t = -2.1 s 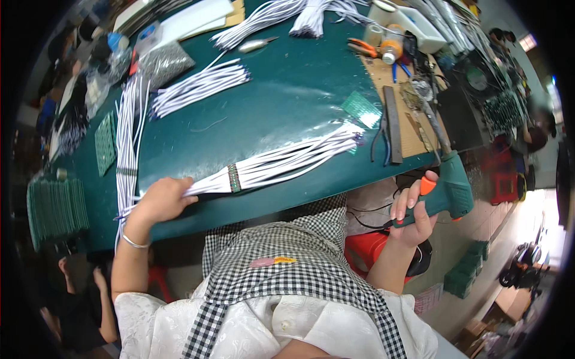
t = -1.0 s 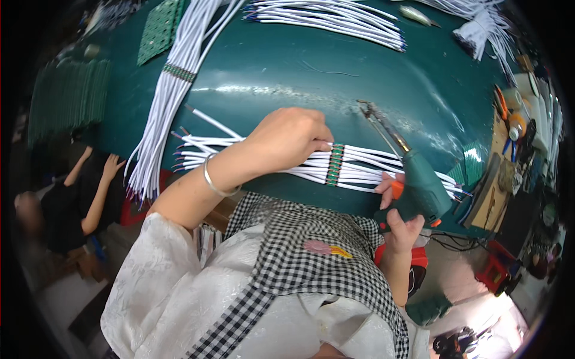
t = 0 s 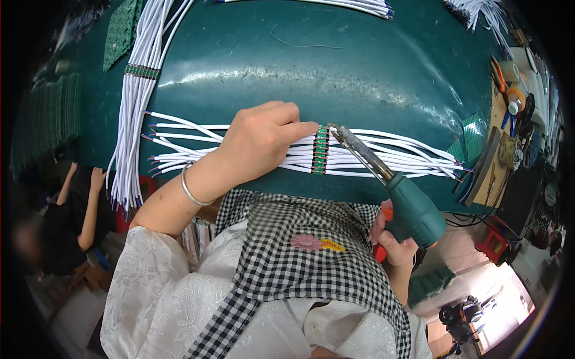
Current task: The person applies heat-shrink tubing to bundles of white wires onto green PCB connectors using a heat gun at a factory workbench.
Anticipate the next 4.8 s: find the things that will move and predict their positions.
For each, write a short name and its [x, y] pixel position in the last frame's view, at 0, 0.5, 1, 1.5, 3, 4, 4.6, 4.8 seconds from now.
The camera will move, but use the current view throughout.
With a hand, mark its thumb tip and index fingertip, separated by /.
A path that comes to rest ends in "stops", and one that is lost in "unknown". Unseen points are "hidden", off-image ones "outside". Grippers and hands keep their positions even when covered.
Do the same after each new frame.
green soldering gun: [407, 197] [402, 196] [428, 197] [419, 200] [409, 201] [425, 209] [412, 208] [407, 209]
left hand: [292, 130]/[314, 125] [292, 136]/[315, 126] [298, 136]/[317, 126] [294, 138]/[303, 129] [303, 130]/[314, 125] [306, 130]/[312, 128] [296, 144]/[289, 138] [295, 144]/[291, 137]
right hand: [377, 237]/[384, 198] [373, 234]/[382, 209] [392, 242]/[395, 202] [388, 243]/[394, 201] [377, 240]/[386, 209] [385, 250]/[396, 206] [379, 250]/[390, 211] [375, 249]/[385, 216]

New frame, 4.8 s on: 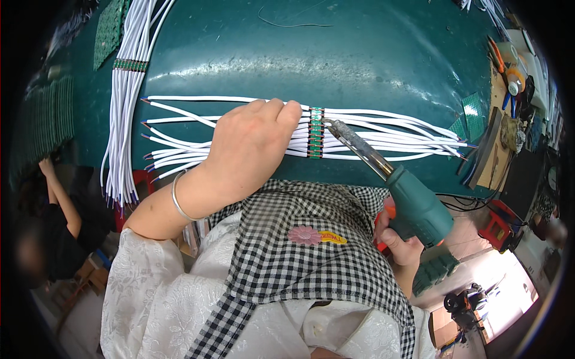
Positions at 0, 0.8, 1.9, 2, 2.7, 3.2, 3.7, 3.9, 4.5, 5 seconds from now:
green soldering gun: [410, 191] [407, 189] [421, 195] [422, 194] [417, 195] [405, 196] [406, 193] [402, 192] [399, 195] [427, 195]
left hand: [288, 126]/[284, 119] [284, 131]/[307, 120] [277, 138]/[299, 125] [267, 147]/[284, 135] [271, 140]/[259, 133] [278, 130]/[309, 122] [280, 133]/[311, 121] [282, 135]/[313, 122] [289, 140]/[314, 123] [289, 139]/[315, 125]
right hand: [378, 235]/[387, 199] [374, 231]/[381, 209] [385, 235]/[402, 189] [386, 235]/[402, 190] [382, 236]/[395, 196] [373, 236]/[381, 205] [372, 234]/[381, 204] [370, 231]/[379, 207] [368, 230]/[377, 210] [390, 234]/[403, 190]

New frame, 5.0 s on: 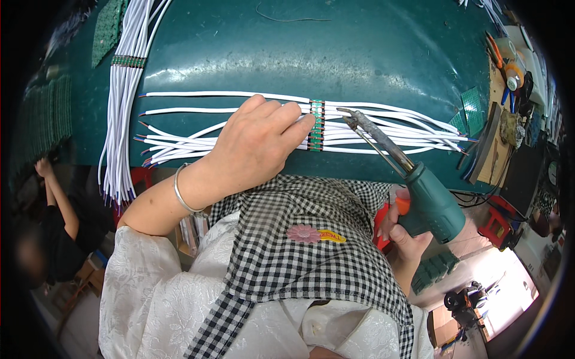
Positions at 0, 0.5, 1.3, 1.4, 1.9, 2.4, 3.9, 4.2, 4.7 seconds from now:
green soldering gun: [428, 189] [425, 189] [415, 193] [413, 195] [402, 193] [396, 193] [416, 195] [412, 197] [406, 196]
left hand: [288, 133]/[314, 119] [261, 136]/[259, 132] [283, 133]/[271, 130] [283, 135]/[269, 132] [285, 121]/[304, 116] [284, 133]/[311, 123] [273, 140]/[266, 133] [279, 128]/[280, 121] [288, 128]/[307, 123]
right hand: [391, 229]/[403, 184] [388, 229]/[399, 185] [379, 233]/[391, 192] [378, 233]/[390, 193] [372, 233]/[385, 194] [367, 230]/[378, 207] [379, 234]/[392, 192] [377, 235]/[388, 198] [373, 235]/[382, 200]

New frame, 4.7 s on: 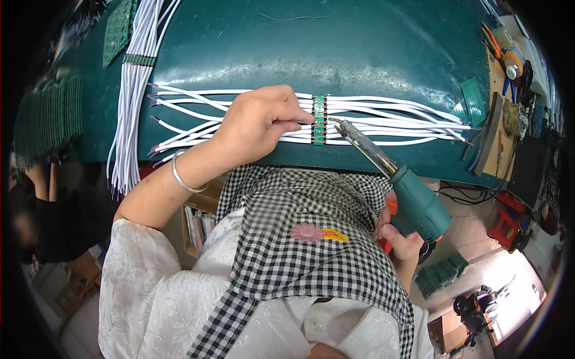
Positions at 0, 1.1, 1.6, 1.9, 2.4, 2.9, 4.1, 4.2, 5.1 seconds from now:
green soldering gun: [411, 189] [401, 195] [423, 192] [419, 193] [413, 193] [407, 194] [405, 194] [403, 193] [421, 194]
left hand: [292, 124]/[310, 117] [291, 132]/[313, 122] [290, 133]/[313, 122] [286, 134]/[300, 123] [285, 138]/[284, 124] [292, 127]/[305, 119] [290, 127]/[309, 122] [289, 127]/[309, 123] [289, 134]/[306, 127]
right hand: [379, 230]/[387, 195] [371, 226]/[377, 213] [386, 232]/[399, 189] [383, 232]/[395, 194] [379, 233]/[393, 192] [375, 232]/[383, 205] [374, 231]/[380, 206] [373, 232]/[378, 209] [383, 234]/[396, 191]

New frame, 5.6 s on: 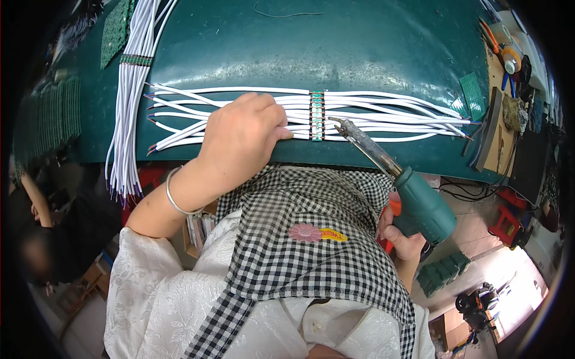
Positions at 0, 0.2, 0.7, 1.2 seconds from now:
left hand: [283, 130]/[280, 123] [285, 129]/[286, 122] [287, 122]/[301, 114] [287, 126]/[308, 121]

